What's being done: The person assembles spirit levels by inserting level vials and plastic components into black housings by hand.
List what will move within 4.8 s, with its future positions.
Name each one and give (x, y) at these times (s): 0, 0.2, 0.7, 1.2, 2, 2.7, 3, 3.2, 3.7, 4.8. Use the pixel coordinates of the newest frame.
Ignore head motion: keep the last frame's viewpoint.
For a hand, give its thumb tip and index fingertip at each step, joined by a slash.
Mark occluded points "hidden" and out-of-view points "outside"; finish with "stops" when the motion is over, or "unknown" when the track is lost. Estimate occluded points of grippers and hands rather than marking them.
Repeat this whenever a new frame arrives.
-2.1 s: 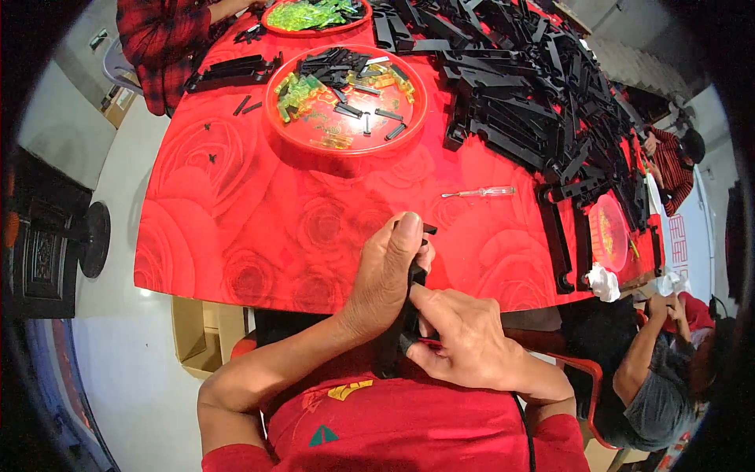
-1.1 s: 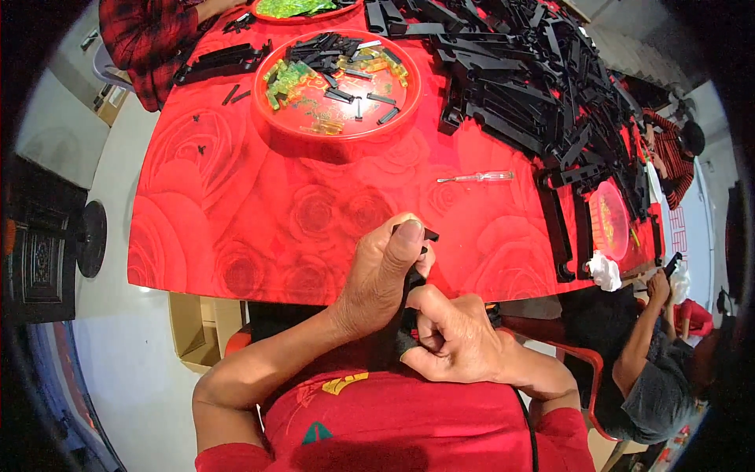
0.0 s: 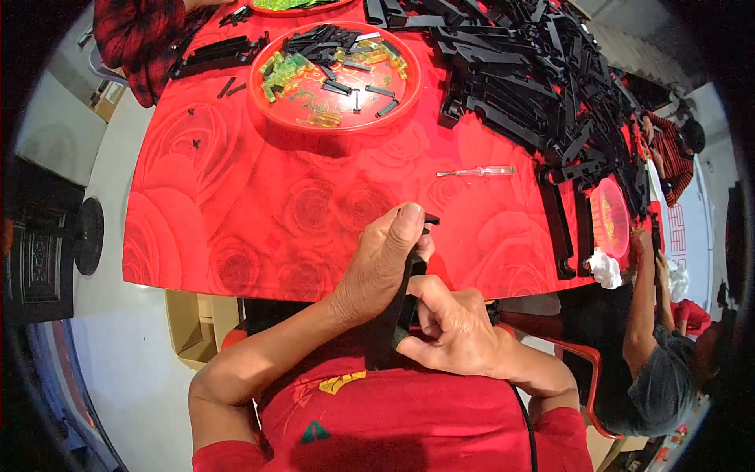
black plastic level housing: (405, 295) (432, 274) (429, 289) (406, 268) (406, 271) (400, 278) (407, 273) (409, 275) (356, 236) (149, 219)
left hand: (406, 199)/(419, 241) (429, 253)/(437, 256) (426, 304)/(408, 298) (388, 276)/(380, 253) (387, 284)/(386, 267) (383, 277)/(378, 257) (389, 274)/(384, 256) (388, 274)/(386, 257) (335, 237)/(337, 219) (153, 223)/(144, 216)
right hand: (399, 336)/(406, 293) (416, 319)/(434, 275) (459, 303)/(466, 258) (449, 282)/(450, 262) (442, 283)/(441, 272) (434, 278)/(428, 264) (437, 276)/(422, 265) (439, 275)/(422, 264) (432, 248)/(415, 216) (517, 143)/(515, 117)

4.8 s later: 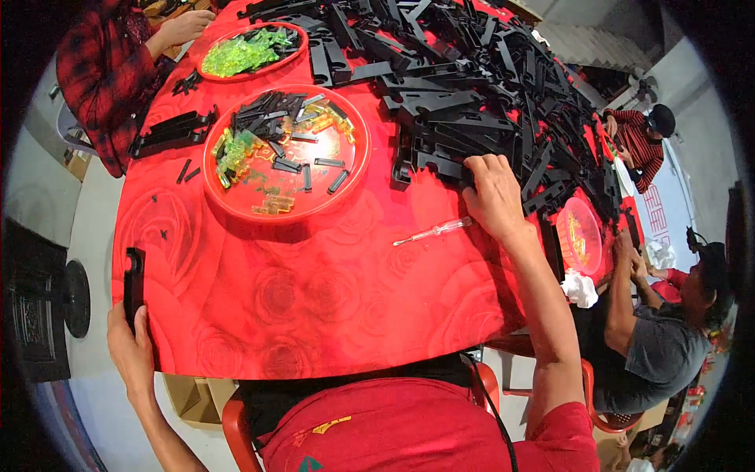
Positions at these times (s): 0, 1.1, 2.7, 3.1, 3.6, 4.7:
black plastic level housing: (458, 172) (347, 301) (325, 312) (331, 321) (326, 318) (350, 319)
green level vial: hidden hidden (297, 186) (381, 337) (377, 342) (375, 340)
left hand: (138, 308)/(129, 301) (346, 336)/(343, 284) (339, 347)/(330, 313) (350, 355)/(342, 327) (354, 361)/(351, 327) (348, 364)/(360, 342)
right hand: (474, 186)/(470, 160) (400, 284)/(396, 275) (320, 186)/(313, 177) (406, 352)/(394, 326) (410, 356)/(390, 334) (409, 353)/(398, 337)

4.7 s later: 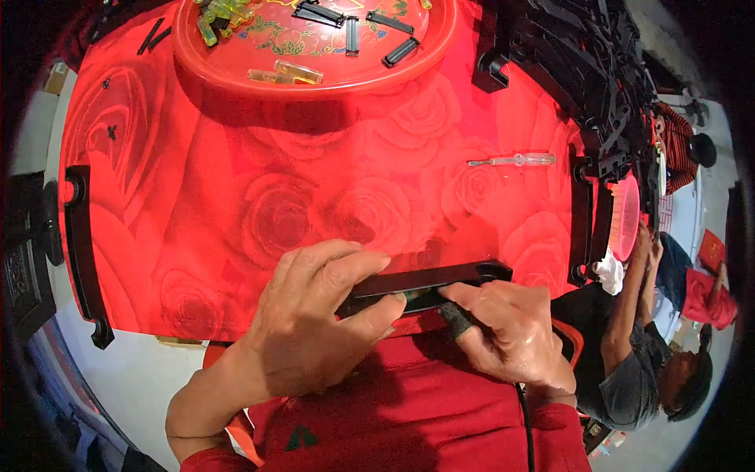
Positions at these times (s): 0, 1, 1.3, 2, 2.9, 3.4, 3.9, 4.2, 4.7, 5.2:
black plastic level housing: (413, 290) (405, 295) (404, 301) (412, 314) (423, 312) (421, 312) stops
green level vial: (415, 295) hidden hidden (448, 316) (459, 306) (451, 309) (432, 316) (437, 316) (436, 310) (428, 314)
left hand: (372, 321)/(400, 301) (375, 337)/(388, 308) (374, 334)/(391, 310) (370, 340)/(390, 319) (375, 331)/(395, 313) (386, 336)/(403, 316) (407, 333)/(404, 317) (403, 333)/(406, 316) (373, 333)/(389, 312) (372, 339)/(403, 321)
right hand: (454, 316)/(446, 295) (422, 328)/(411, 306) (421, 333)/(419, 310) (475, 342)/(475, 321) (487, 333)/(486, 312) (466, 332)/(463, 310) (455, 341)/(455, 310) (465, 331)/(463, 307) (467, 326)/(460, 309) (456, 330)/(456, 321)

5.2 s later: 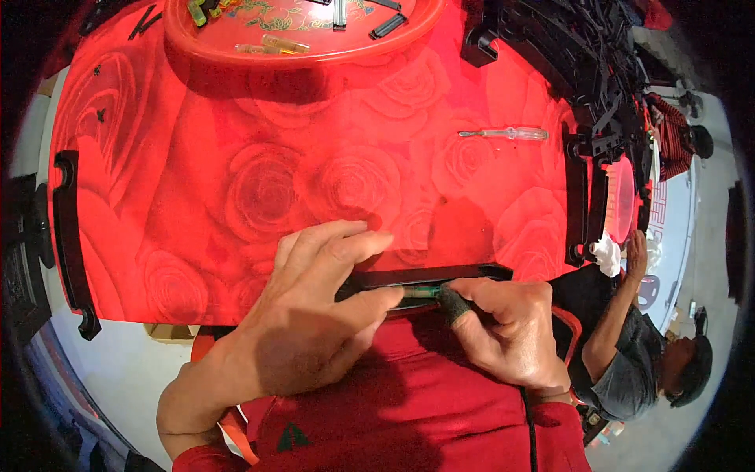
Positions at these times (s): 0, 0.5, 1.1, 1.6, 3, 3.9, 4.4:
left hand: (363, 320)/(395, 299) (376, 315)/(397, 302) (369, 314)/(407, 294) (372, 312)/(404, 290) (370, 316)/(390, 305) (377, 317)/(399, 306) (376, 330)/(399, 312)
right hand: (451, 309)/(451, 299) (467, 322)/(450, 296) (463, 316)/(450, 292) (463, 317)/(448, 292) (460, 315)/(435, 300) (458, 315)/(441, 300) (462, 316)/(442, 300)

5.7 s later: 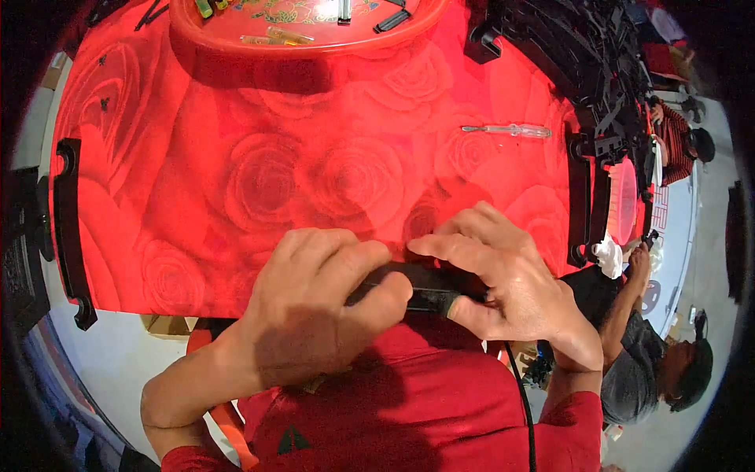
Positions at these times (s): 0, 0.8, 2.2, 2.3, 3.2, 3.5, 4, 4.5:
black plastic level housing: (407, 284) (410, 281) (404, 280) (403, 275) (396, 290) (405, 283) (417, 300) (428, 290)
left hand: (369, 297)/(396, 275) (375, 297)/(390, 254) (369, 295)/(377, 257) (366, 293)/(372, 255) (370, 311)/(361, 279) (379, 291)/(365, 265) (389, 314)/(398, 288) (409, 307)/(403, 280)
right hand: (449, 293)/(427, 245) (464, 299)/(444, 268) (441, 290)/(452, 265) (443, 289)/(453, 264) (426, 304)/(428, 272) (453, 272)/(444, 260) (464, 269)/(458, 282) (479, 247)/(477, 266)

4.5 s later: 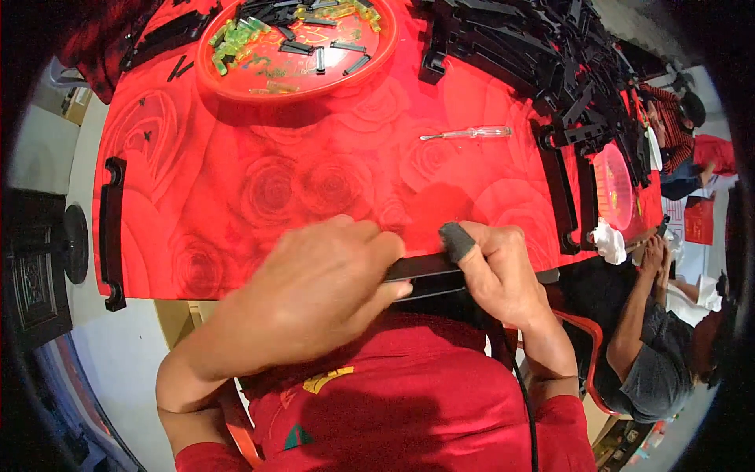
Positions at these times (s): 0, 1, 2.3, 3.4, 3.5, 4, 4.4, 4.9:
black plastic level housing: (407, 275) (405, 294) (387, 291) (412, 288) (411, 279) (413, 263) (409, 260) (401, 243)
left hand: (388, 287)/(383, 265) (385, 315)/(381, 299) (366, 309)/(361, 302) (390, 295)/(388, 271) (390, 294)/(382, 268) (390, 286)/(375, 273) (390, 284)/(377, 269) (376, 265)/(362, 255)
right hand: (448, 233)/(456, 256) (440, 300)/(457, 275) (424, 293)/(440, 271) (448, 305)/(436, 275) (442, 297)/(444, 271) (457, 276)/(463, 252) (445, 267)/(455, 237) (450, 253)/(453, 231)

